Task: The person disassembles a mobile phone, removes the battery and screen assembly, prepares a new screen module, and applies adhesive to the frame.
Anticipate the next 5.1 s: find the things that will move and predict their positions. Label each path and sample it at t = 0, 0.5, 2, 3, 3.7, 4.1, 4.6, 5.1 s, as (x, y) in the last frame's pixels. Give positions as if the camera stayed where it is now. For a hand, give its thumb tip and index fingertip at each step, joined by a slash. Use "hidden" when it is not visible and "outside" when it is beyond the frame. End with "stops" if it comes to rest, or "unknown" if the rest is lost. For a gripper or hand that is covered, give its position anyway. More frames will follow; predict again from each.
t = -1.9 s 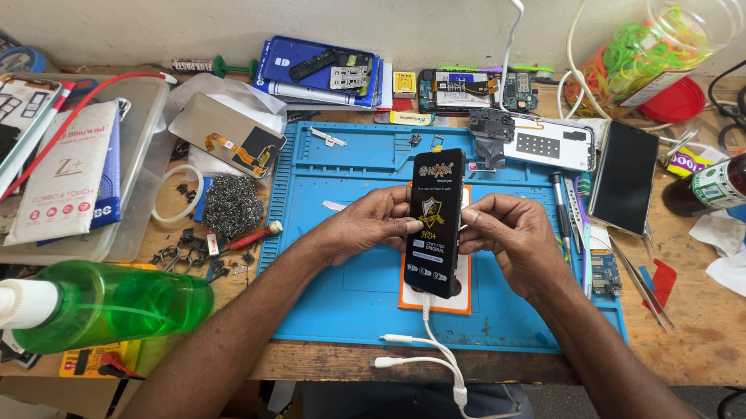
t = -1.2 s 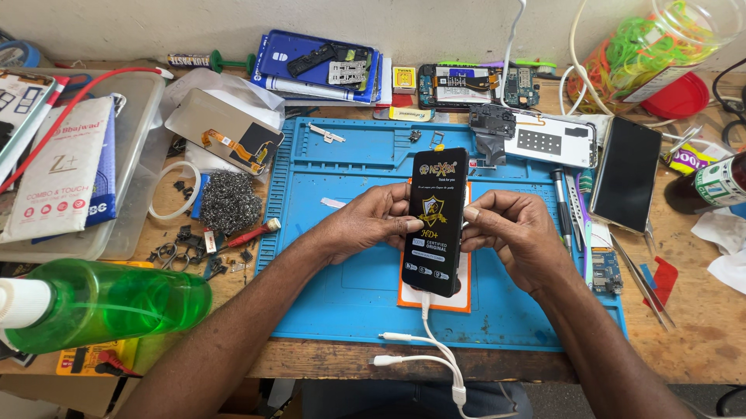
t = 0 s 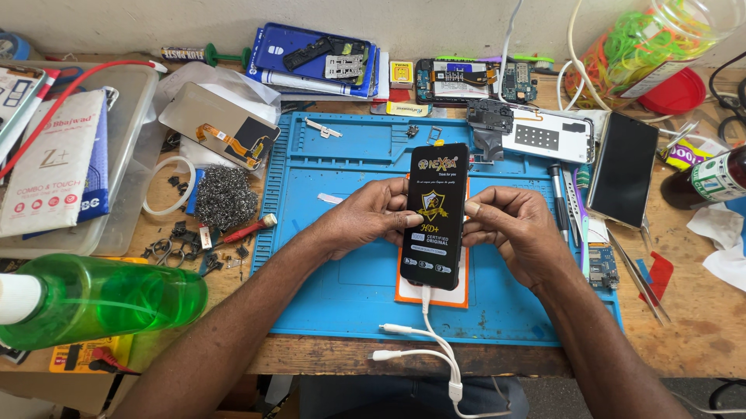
left hand: (420, 218)/(433, 198) (409, 190)/(428, 190) stops
right hand: (471, 207)/(465, 212) (479, 205)/(466, 210) (453, 279)/(442, 245) (494, 189)/(487, 158) (497, 207)/(474, 193) (529, 188)/(505, 163) (481, 204)/(469, 170) (511, 195)/(492, 177)

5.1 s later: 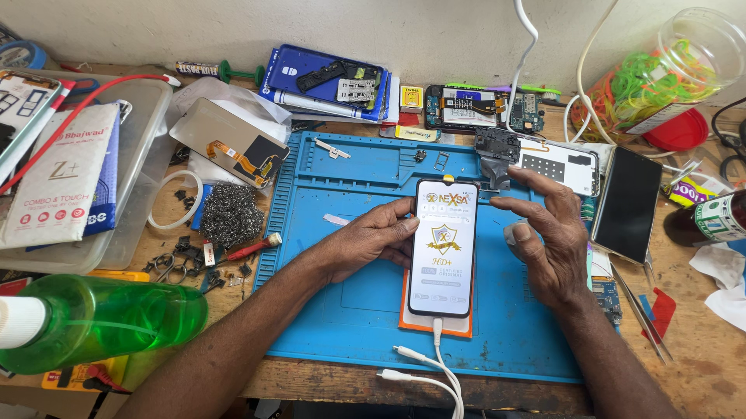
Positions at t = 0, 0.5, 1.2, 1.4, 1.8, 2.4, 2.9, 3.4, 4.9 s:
phone chassis with circuit board: (443, 247) (443, 245) (440, 241) (440, 243) (440, 242) (441, 231) stops
new phone screen with orange backing: (443, 247) (443, 245) (440, 241) (440, 243) (440, 242) (441, 231) stops
white multi-head charging cable: (448, 375) (448, 375) (448, 375) (448, 375) (448, 375) (448, 375) (448, 375) (454, 350) outside
left hand: (417, 217)/(435, 217) (415, 214)/(432, 214) (415, 212)/(432, 215) (416, 214)/(431, 215) (415, 214)/(432, 214) (409, 204)/(430, 202) (431, 238)/(428, 202) (432, 236)/(426, 206) (412, 217)/(429, 205)
right hand: (516, 226)/(497, 205) (477, 296)/(459, 275) (469, 330)/(449, 311) (483, 312)/(460, 291) (479, 332)/(452, 305) (478, 240)/(466, 232) (482, 256)/(473, 248) (447, 312)/(452, 309) outside

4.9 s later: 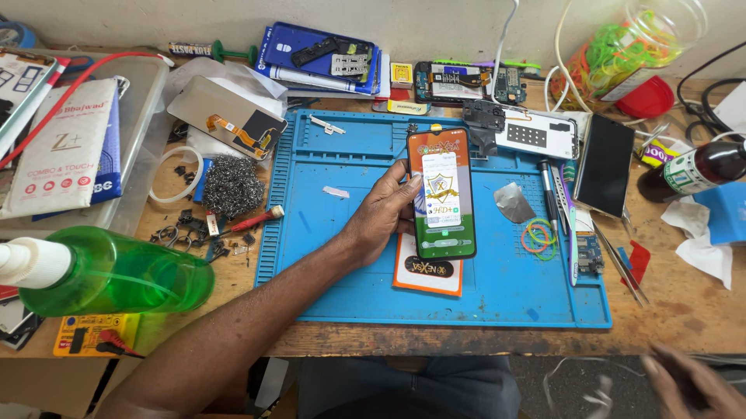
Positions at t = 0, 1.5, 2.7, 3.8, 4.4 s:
phone chassis with circuit board: (442, 194) (420, 211) (420, 210) (413, 213) (413, 198)
new phone screen with orange backing: (442, 194) (419, 211) (419, 210) (411, 213) (413, 198)
left hand: (416, 177)/(431, 168) (428, 190)/(432, 176) (422, 185)/(425, 176) (425, 197)/(424, 177) (396, 158)/(412, 148)
right hand: (620, 389)/(632, 379) (450, 205)/(445, 204) (455, 205)/(449, 203) (446, 214)/(441, 209) (441, 222)/(436, 206)

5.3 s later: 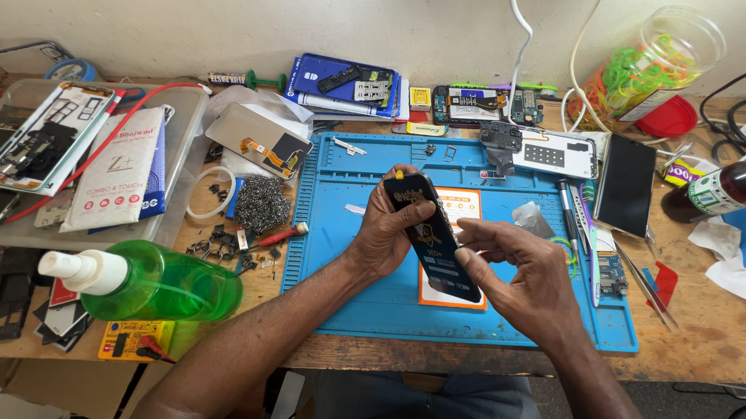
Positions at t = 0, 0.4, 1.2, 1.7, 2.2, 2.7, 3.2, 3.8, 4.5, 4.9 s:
phone chassis with circuit board: (432, 236) (456, 196) (441, 224) (441, 220) (440, 216) (437, 219) (445, 222) (435, 219) (438, 221) (447, 227)
new phone screen with orange backing: (432, 236) (453, 196) hidden hidden hidden hidden hidden hidden hidden hidden
white phone battery with yellow edges: hidden hidden (439, 235) (443, 227) (445, 225) (550, 234) (543, 235) stops
left hand: (428, 208)/(418, 180) (415, 200)/(410, 155) (409, 195)/(463, 206) (404, 190)/(467, 196) (404, 190)/(460, 206) (400, 188)/(466, 194) (415, 195)/(466, 208) (399, 192)/(453, 192) (443, 227)/(458, 202) (436, 219)/(456, 209)
right hand: (462, 257)/(462, 224) (466, 234)/(470, 207) (468, 209)/(460, 179) (473, 219)/(476, 214) (478, 230)/(480, 239) (580, 223)/(587, 209) (435, 224)/(447, 226) (430, 227)/(444, 240) (467, 219)/(486, 216) (448, 210)/(450, 186)

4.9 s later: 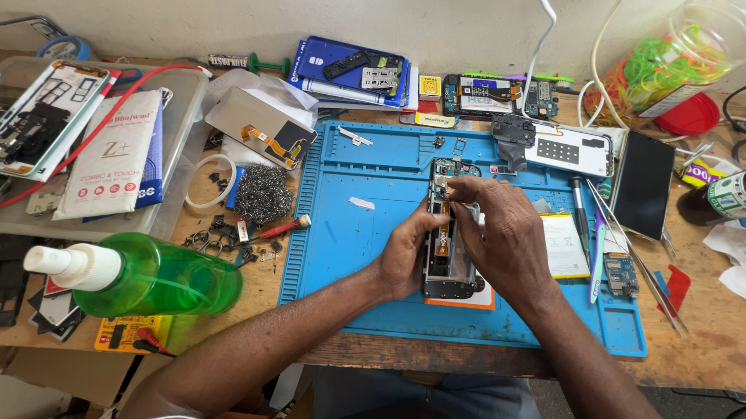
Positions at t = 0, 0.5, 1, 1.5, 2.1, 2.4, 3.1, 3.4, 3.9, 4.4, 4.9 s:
phone chassis with circuit board: (451, 228) (450, 235) (447, 235) (443, 226) (445, 219) (452, 194) (524, 231) (535, 230) stops
new phone screen with orange backing: hidden hidden hidden hidden (415, 220) (426, 216) (417, 202) (422, 195) (443, 191) (521, 241) (459, 293)
orange and white screen box: (465, 261) (465, 261) (465, 261) (465, 261) (465, 261) (465, 261) (465, 261) (465, 261) (465, 261) (459, 244) (444, 261)
left hand: (439, 217)/(460, 207) (431, 205)/(466, 220) (430, 202)/(470, 217) (421, 190)/(465, 197) (414, 190)/(448, 168) (399, 185)/(455, 178) (384, 171)/(436, 156) (430, 205)/(430, 150) (389, 235)/(393, 132) (461, 325)/(481, 266) (435, 230)/(439, 211)
right hand: (452, 208)/(455, 184) (454, 212)/(450, 176) (456, 211)/(446, 173) (456, 233)/(463, 221) (433, 297)/(496, 227) (446, 266)/(502, 210) (516, 296)/(570, 250) (462, 297)/(492, 246) (509, 227)/(527, 203) (571, 173)/(574, 143) (480, 219)/(482, 194)

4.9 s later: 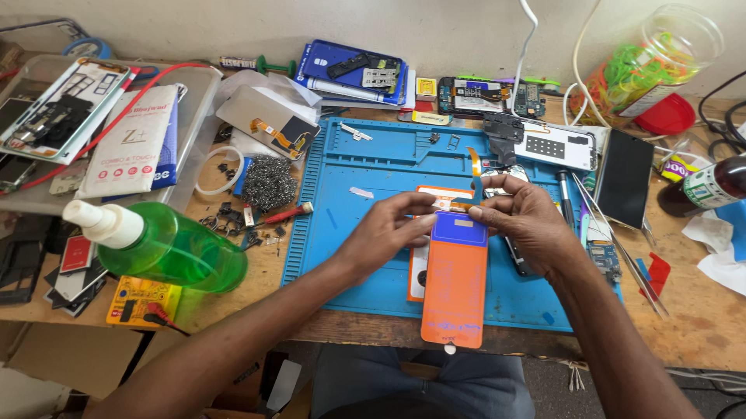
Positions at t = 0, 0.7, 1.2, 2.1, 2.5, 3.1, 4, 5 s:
phone chassis with circuit board: (519, 227) (519, 227) (519, 227) (592, 182) (530, 140) stops
new phone screen with orange backing: (456, 279) (440, 254) (433, 249) (425, 254) (427, 255) stops
white phone battery with yellow edges: (553, 226) (553, 226) (553, 226) (553, 226) (553, 226) (542, 225) (524, 269) (524, 269)
metal tweezers: (601, 222) (601, 222) (601, 222) (601, 222) (601, 222) (601, 222) (588, 196) (513, 167)
left hand: (434, 217)/(438, 201) (446, 186)/(444, 189) (442, 184)/(435, 183) (432, 192)/(429, 185) (434, 190)/(431, 184) (434, 194)/(430, 189) (435, 186)/(430, 163) (450, 186)/(453, 163)
right hand: (475, 210)/(478, 188) (468, 328)/(490, 275) (446, 329)/(468, 274) (575, 215)/(639, 163) (533, 174)/(555, 119) (529, 248)/(557, 210) (546, 208)/(539, 197) (520, 171)/(519, 160)

